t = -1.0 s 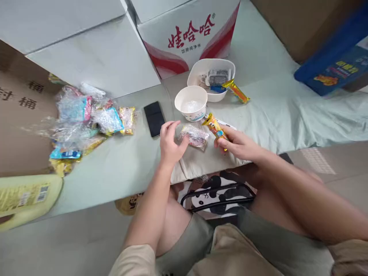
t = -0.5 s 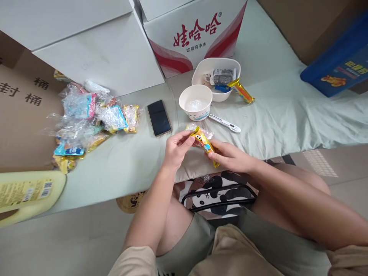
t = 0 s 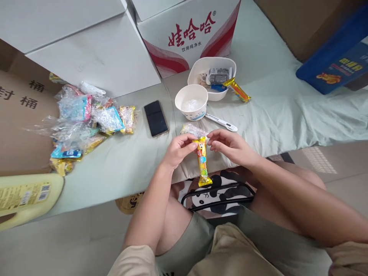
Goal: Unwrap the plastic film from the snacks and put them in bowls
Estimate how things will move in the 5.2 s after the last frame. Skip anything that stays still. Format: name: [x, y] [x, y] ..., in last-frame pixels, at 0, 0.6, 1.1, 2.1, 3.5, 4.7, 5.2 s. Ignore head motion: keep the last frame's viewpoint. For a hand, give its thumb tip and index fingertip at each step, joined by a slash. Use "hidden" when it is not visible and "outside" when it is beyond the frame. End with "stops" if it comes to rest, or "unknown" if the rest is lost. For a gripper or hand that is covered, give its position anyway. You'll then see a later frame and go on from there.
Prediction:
yellow snack bar with cartoon print: [202, 161] [193, 143] [194, 143] [196, 144] [199, 159] [190, 146] [197, 148]
left hand: [201, 144]/[199, 143] [182, 129]/[177, 132] [182, 129]/[177, 133] [184, 131]/[179, 133] [197, 143]/[195, 144] [181, 129]/[178, 132] [189, 133]/[187, 134]
right hand: [208, 143]/[205, 140] [207, 155]/[201, 149] [207, 150]/[201, 149] [206, 151]/[202, 151] [198, 142]/[197, 146] [196, 147]/[194, 148] [199, 135]/[202, 139]

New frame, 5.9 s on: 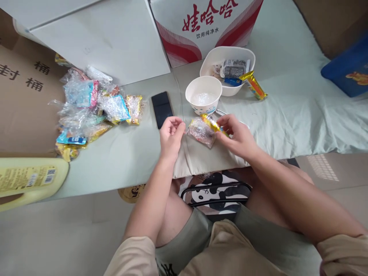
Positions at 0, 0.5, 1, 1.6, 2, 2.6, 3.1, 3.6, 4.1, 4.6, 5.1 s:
yellow snack bar with cartoon print: [216, 127] [213, 128] [215, 127] [231, 61] [222, 85] stops
clear plastic film: [201, 133] [198, 130] [199, 125] [188, 124] [193, 129] [189, 132] [194, 130] [202, 138] [192, 131] [208, 141] [206, 138]
pink snack packet with dark snack stick: [201, 133] [198, 130] [199, 125] [189, 124] [193, 129] [189, 132] [194, 131] [201, 139] [187, 128] [202, 141] [204, 138]
white utility knife: [224, 114] [224, 114] [224, 114] [224, 114] [226, 116] [229, 119] [209, 134] [254, 118] stops
left hand: [187, 121]/[182, 122] [202, 130]/[191, 125] [206, 130]/[196, 121] [190, 125]/[185, 117] [195, 131]/[192, 121] [192, 126]/[192, 121] [184, 119]/[195, 118] [199, 128]/[206, 128] [176, 119]/[181, 116] [195, 137]/[195, 136] [177, 126]/[175, 123]
right hand: [215, 134]/[216, 126] [210, 136]/[214, 129] [209, 134]/[214, 119] [225, 72]/[234, 56] [203, 131]/[204, 112] [236, 126]/[236, 123] [215, 145]/[217, 149] [219, 142]/[217, 125] [223, 147]/[216, 147] [240, 147]/[235, 149] [249, 141]/[243, 142]

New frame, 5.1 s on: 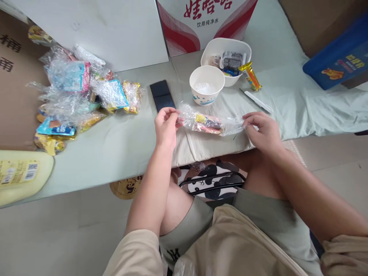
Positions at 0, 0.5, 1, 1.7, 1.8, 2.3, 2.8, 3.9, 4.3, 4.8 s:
clear plastic film: [208, 123] [220, 126] [217, 121] [209, 139] [205, 137] [204, 132] [187, 124] [170, 109] [171, 119] [199, 120]
pink snack packet with dark snack stick: [207, 124] [217, 128] [212, 124] [213, 133] [210, 132] [222, 129] [216, 134] [212, 54] stops
left hand: [180, 112]/[178, 109] [202, 124]/[202, 130] [210, 130]/[205, 129] [199, 118]/[197, 127] [193, 114]/[192, 126] [190, 119]/[185, 111] [171, 96]/[169, 106] [146, 91]/[149, 100] [141, 99]/[152, 111] [181, 121]/[172, 108]
right hand: [248, 126]/[242, 127] [232, 137]/[229, 132] [220, 136]/[211, 126] [213, 118]/[205, 124] [208, 120]/[204, 126] [218, 124]/[221, 113] [224, 126]/[209, 124] [213, 75]/[216, 62] [207, 113]/[213, 89] [226, 104]/[231, 95]

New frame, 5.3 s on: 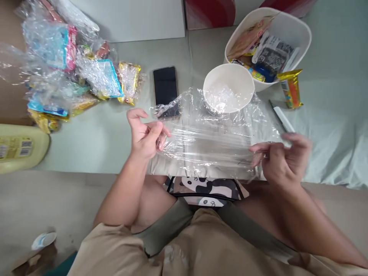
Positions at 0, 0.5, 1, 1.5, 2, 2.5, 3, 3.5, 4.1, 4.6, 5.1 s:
clear plastic film: [212, 140] [220, 142] [208, 171] [195, 175] [209, 159] [205, 149] [205, 143] [211, 145] [215, 129] [207, 134] [192, 138]
left hand: [165, 123]/[156, 121] [183, 141]/[185, 132] [177, 136]/[173, 142] [185, 128]/[180, 130] [166, 112]/[176, 118] [194, 148]/[195, 143] [201, 138]/[191, 115] [203, 139]/[197, 132] [195, 134]/[187, 122] [207, 138]/[198, 139] [199, 139]/[193, 139]

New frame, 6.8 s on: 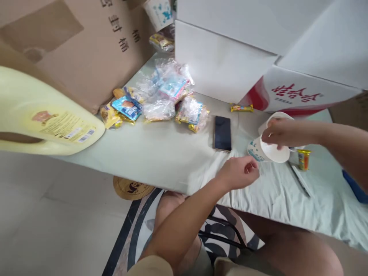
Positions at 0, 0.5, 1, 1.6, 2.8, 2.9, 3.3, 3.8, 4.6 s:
white utility knife: [299, 180] [299, 180] [299, 180] [265, 170] [303, 191] stops
blue biscuit packet: [191, 112] [197, 116] [271, 174] [248, 167] [248, 182] [246, 180] [243, 181] [239, 177] [239, 185]
clear plastic film: [190, 110] [196, 115] [271, 173] [250, 167] [248, 178] [246, 177] [238, 181] [240, 177] [245, 182]
left hand: [257, 171]/[255, 170] [244, 170]/[245, 172] [273, 175]/[265, 168] [249, 171]/[249, 155] [235, 167]/[233, 168] [242, 168]/[237, 167] [243, 182]/[238, 177] [234, 176]/[231, 168] [242, 193]/[238, 187]
right hand: [251, 132]/[250, 125] [194, 121]/[196, 107] unknown

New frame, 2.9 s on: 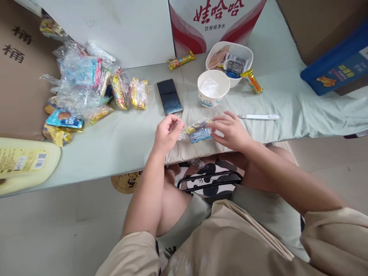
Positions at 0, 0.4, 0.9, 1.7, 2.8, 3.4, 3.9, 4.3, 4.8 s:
blue biscuit packet: [200, 133] [199, 135] [200, 134] [199, 140] [273, 58] [242, 65] [223, 69] stops
clear plastic film: [198, 130] [193, 137] [201, 133] [201, 135] [214, 127] [210, 124] [206, 128] [214, 136] [222, 131]
left hand: [182, 124]/[180, 125] [190, 135]/[187, 133] [190, 134]/[188, 129] [195, 145]/[193, 142] [191, 128]/[192, 126] [190, 128]/[192, 126] [194, 122]/[194, 128] [198, 131]/[192, 133] [209, 156]/[209, 145]
right hand: [215, 133]/[210, 129] [210, 130]/[203, 126] [216, 139]/[210, 129] [207, 144]/[199, 138] [281, 37]/[276, 53] unknown

